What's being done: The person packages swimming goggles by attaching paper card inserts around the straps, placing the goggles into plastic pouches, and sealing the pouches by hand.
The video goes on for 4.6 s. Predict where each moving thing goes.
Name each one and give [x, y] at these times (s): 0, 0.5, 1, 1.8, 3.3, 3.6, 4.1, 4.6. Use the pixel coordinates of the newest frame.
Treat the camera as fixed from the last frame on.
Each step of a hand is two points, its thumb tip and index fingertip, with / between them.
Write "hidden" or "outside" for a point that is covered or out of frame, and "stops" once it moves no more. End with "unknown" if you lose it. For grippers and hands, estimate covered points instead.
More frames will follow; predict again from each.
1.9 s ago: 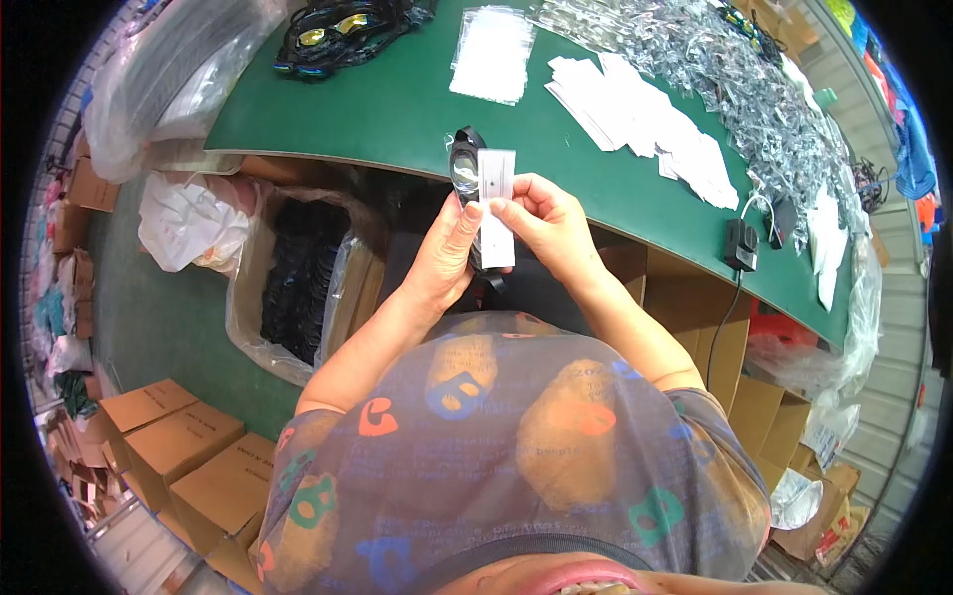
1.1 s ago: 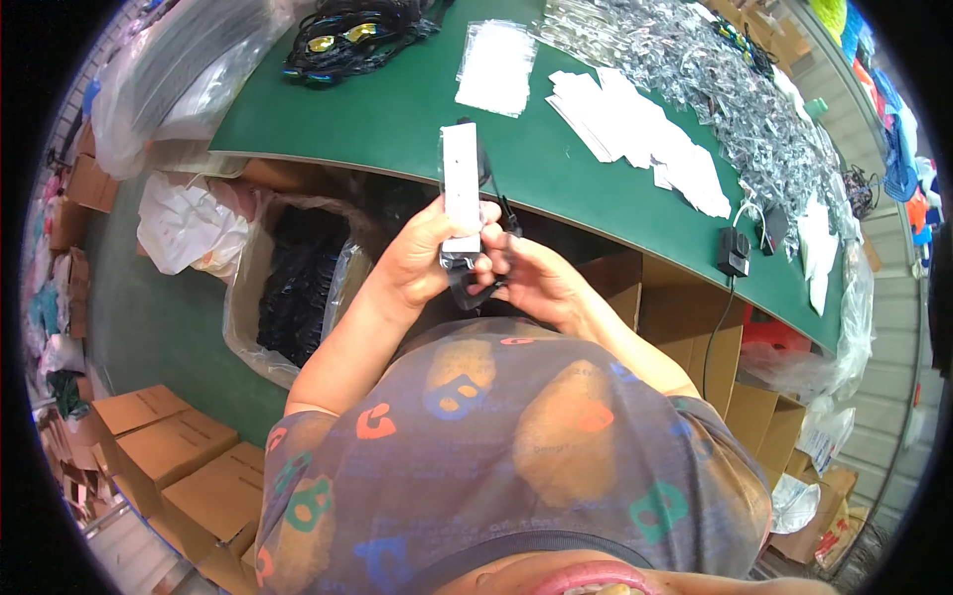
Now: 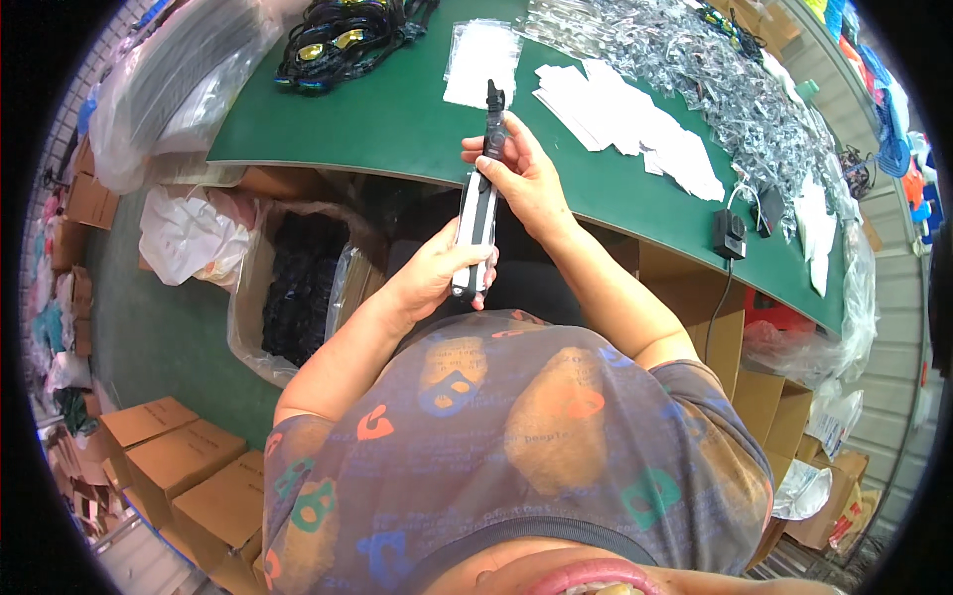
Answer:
black swimming goggles with mirrored lenses: [481, 220] [436, 294] [444, 293] [462, 243] [537, 228] [515, 230] [496, 234] [512, 229]
white paper card insert: [475, 228] [427, 298] [438, 289] [467, 225] [517, 231] [496, 223] [502, 208] [524, 208]
clear plastic pouch: hidden hidden hidden hidden [456, 263] [453, 271] [473, 278] [460, 246]
left hand: [486, 246]/[490, 233] [417, 230]/[467, 273] [441, 284]/[468, 291] [455, 278]/[452, 209] [445, 257]/[449, 253] [455, 257]/[455, 254] [476, 275]/[469, 272] [451, 250]/[450, 255]
right hand: [482, 161]/[495, 115] [500, 260]/[466, 268] [498, 258]/[477, 245] [475, 279]/[474, 244] [512, 279]/[517, 257] [492, 276]/[503, 261] [484, 269]/[484, 246] [496, 261]/[500, 239]

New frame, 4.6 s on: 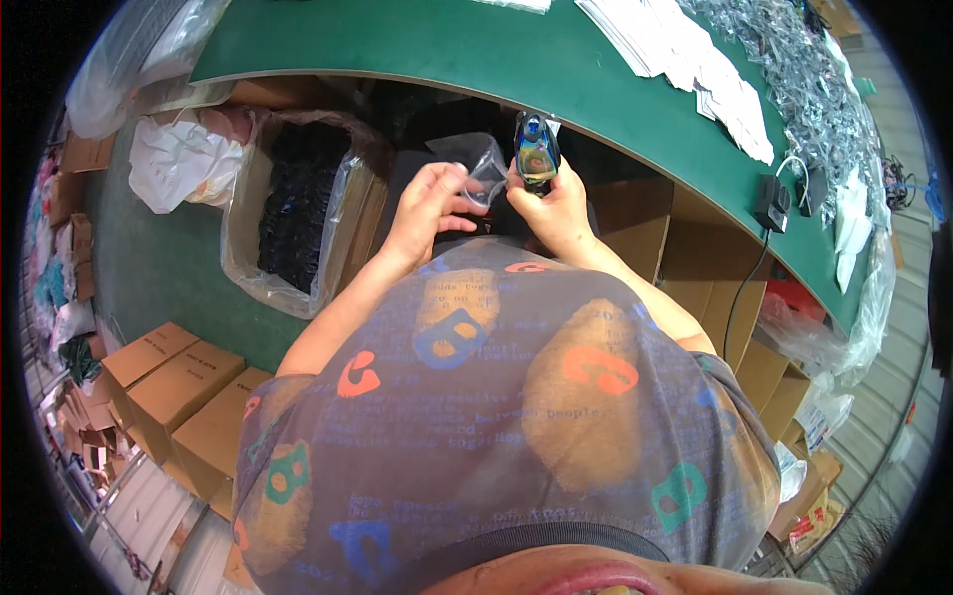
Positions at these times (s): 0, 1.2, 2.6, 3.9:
black swimming goggles with mirrored lenses: [536, 152] [506, 187] [490, 189] [500, 182]
clear plastic pouch: [472, 165] [447, 126] [450, 155] [498, 178]
left hand: [461, 170]/[460, 174] [472, 177]/[468, 169] [468, 166]/[492, 178] [510, 204]/[502, 195]
right hand: [513, 187]/[520, 162] [507, 175]/[493, 194] [505, 221]/[503, 168] [517, 180]/[517, 181]

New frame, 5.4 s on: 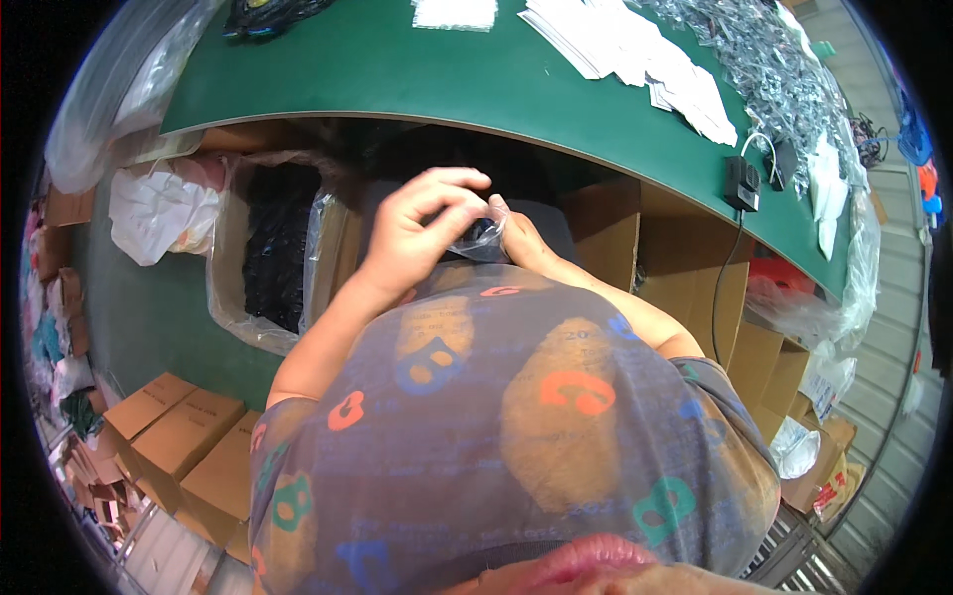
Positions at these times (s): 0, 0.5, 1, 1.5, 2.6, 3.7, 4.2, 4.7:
black swimming goggles with mirrored lenses: [476, 238] [471, 240] [479, 232] [494, 242] [509, 239] [511, 241] stops
clear plastic pouch: [481, 232] [474, 237] [480, 225] [493, 231] [501, 223] stops
left hand: [477, 218]/[481, 211] [468, 197]/[471, 198] [476, 243]/[469, 212] [484, 232]/[489, 224] [492, 233]/[476, 162] unknown
right hand: [495, 198]/[470, 230] [485, 203]/[465, 228] [499, 195]/[472, 223] [516, 187]/[480, 205] [533, 207]/[528, 199] [520, 215]/[519, 209] [516, 215]/[513, 208] [510, 215]/[505, 207]

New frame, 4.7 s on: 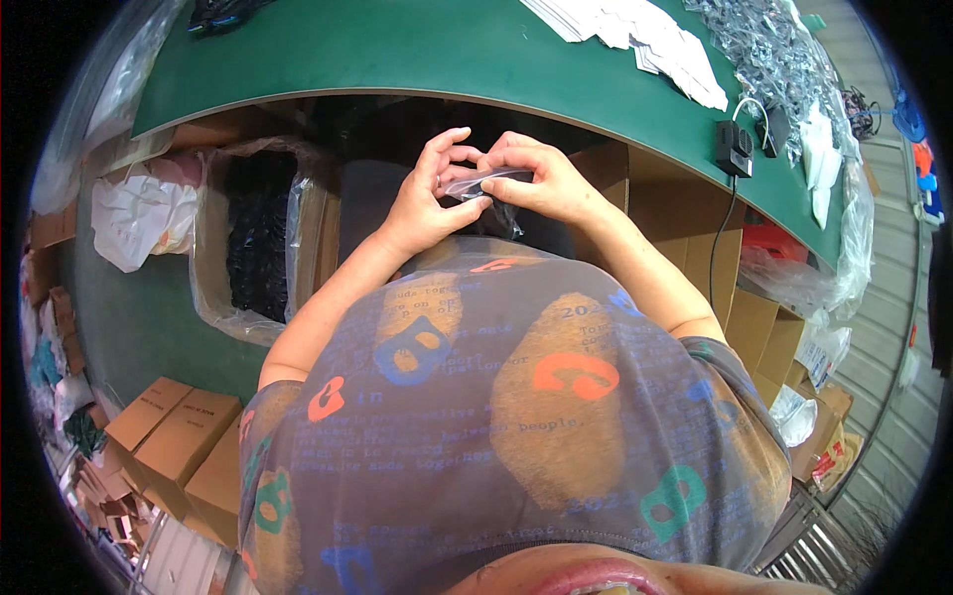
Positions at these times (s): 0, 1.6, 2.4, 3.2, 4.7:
clear plastic pouch: [487, 198] [484, 203] [480, 208] [489, 222] hidden
left hand: [485, 207]/[469, 132] [491, 201]/[474, 129] [489, 199]/[474, 127] [496, 206]/[473, 120] [360, 51]/[351, 52]
right hand: [492, 185]/[488, 177] [502, 185]/[496, 176] [482, 187]/[474, 179] [476, 197]/[475, 187] [643, 150]/[645, 124]

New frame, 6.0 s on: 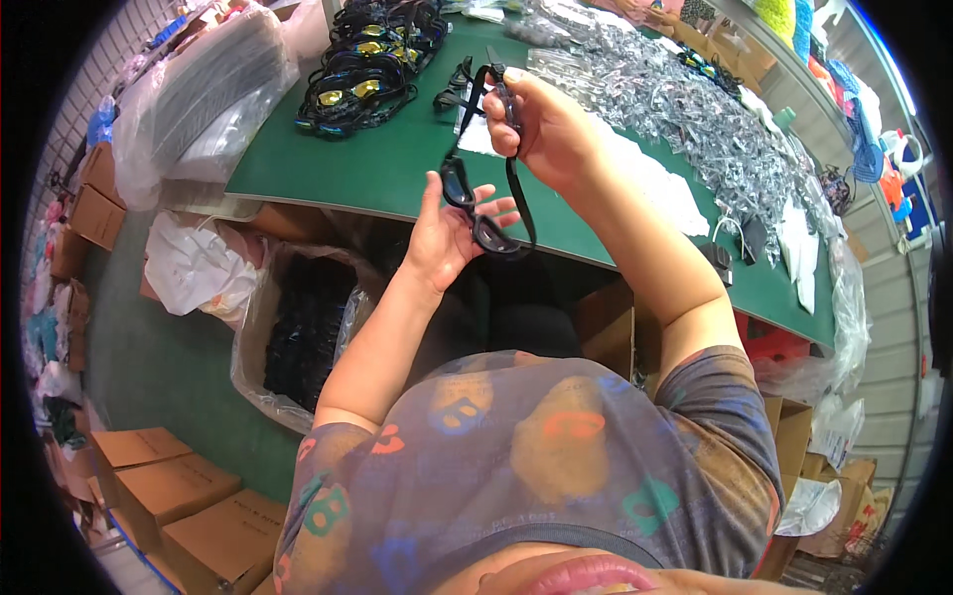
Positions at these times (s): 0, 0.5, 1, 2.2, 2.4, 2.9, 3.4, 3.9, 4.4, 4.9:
black swimming goggles with mirrored lenses: [475, 211] [481, 244] [455, 251] [440, 195] [447, 193] [460, 237] [410, 193] [459, 269] [465, 261] [469, 263]
clear plastic goggle holder: hidden hidden hidden [478, 146] [447, 187] [471, 240] [464, 272] [458, 296] [467, 289] [471, 290]
left hand: [428, 174]/[491, 191] [476, 242]/[492, 231] [454, 243]/[478, 243] [439, 190]/[453, 186] [447, 184]/[462, 177] [477, 230]/[501, 218] [415, 209]/[416, 199] [468, 263]/[473, 257] [475, 254]/[480, 244] [479, 261]/[485, 249]
right hand: [514, 73]/[498, 87] [501, 171]/[488, 147] [572, 107]/[570, 102] [518, 182]/[507, 145] [477, 209]/[473, 163] [508, 206]/[458, 219] [554, 305]/[529, 276] [646, 125]/[641, 122] [578, 93]/[574, 92] [566, 107]/[564, 104]

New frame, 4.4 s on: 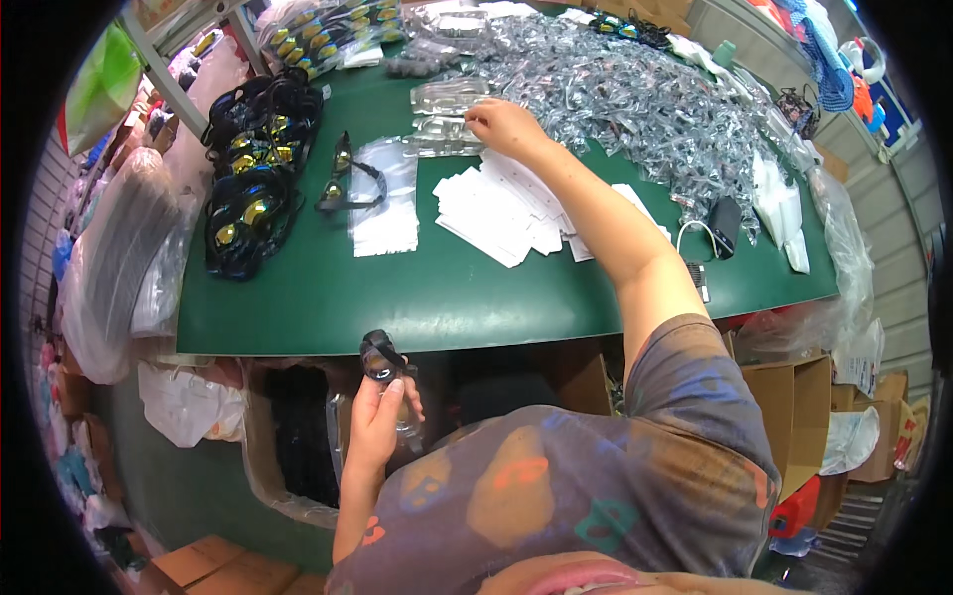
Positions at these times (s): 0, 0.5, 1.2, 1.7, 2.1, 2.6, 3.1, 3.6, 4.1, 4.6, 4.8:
black swimming goggles with mirrored lenses: [393, 390] [398, 390] [411, 389] [412, 394] [411, 396] [424, 398] [423, 384] [432, 397] [442, 400] [437, 403] [433, 402]
clear plastic goggle holder: [404, 418] [408, 417] [418, 416] [420, 422] [417, 419] [428, 422] [429, 397] [435, 406] [443, 408] [438, 411] [434, 409]
small clear accessory packet: hidden hidden hidden hidden [518, 140] [542, 139] [434, 411] [437, 418] [449, 430] [445, 433] [441, 430]
left hand: [399, 382]/[403, 363] [406, 386]/[410, 366] [416, 386]/[423, 368] [419, 391]/[425, 371] [417, 393]/[424, 373] [429, 394]/[435, 382] [417, 376]/[429, 365] [446, 415]/[442, 383] [452, 420]/[455, 386] [444, 418]/[447, 394] [444, 417]/[446, 391]
right hand: [473, 125]/[470, 124] [468, 141]/[467, 137] [551, 158]/[550, 154] [534, 142]/[528, 141] [523, 145]/[513, 135] [551, 146]/[550, 133] [448, 398]/[429, 386] [446, 413]/[431, 399] [538, 186]/[544, 176] [529, 181]/[540, 169] [533, 174]/[542, 171]

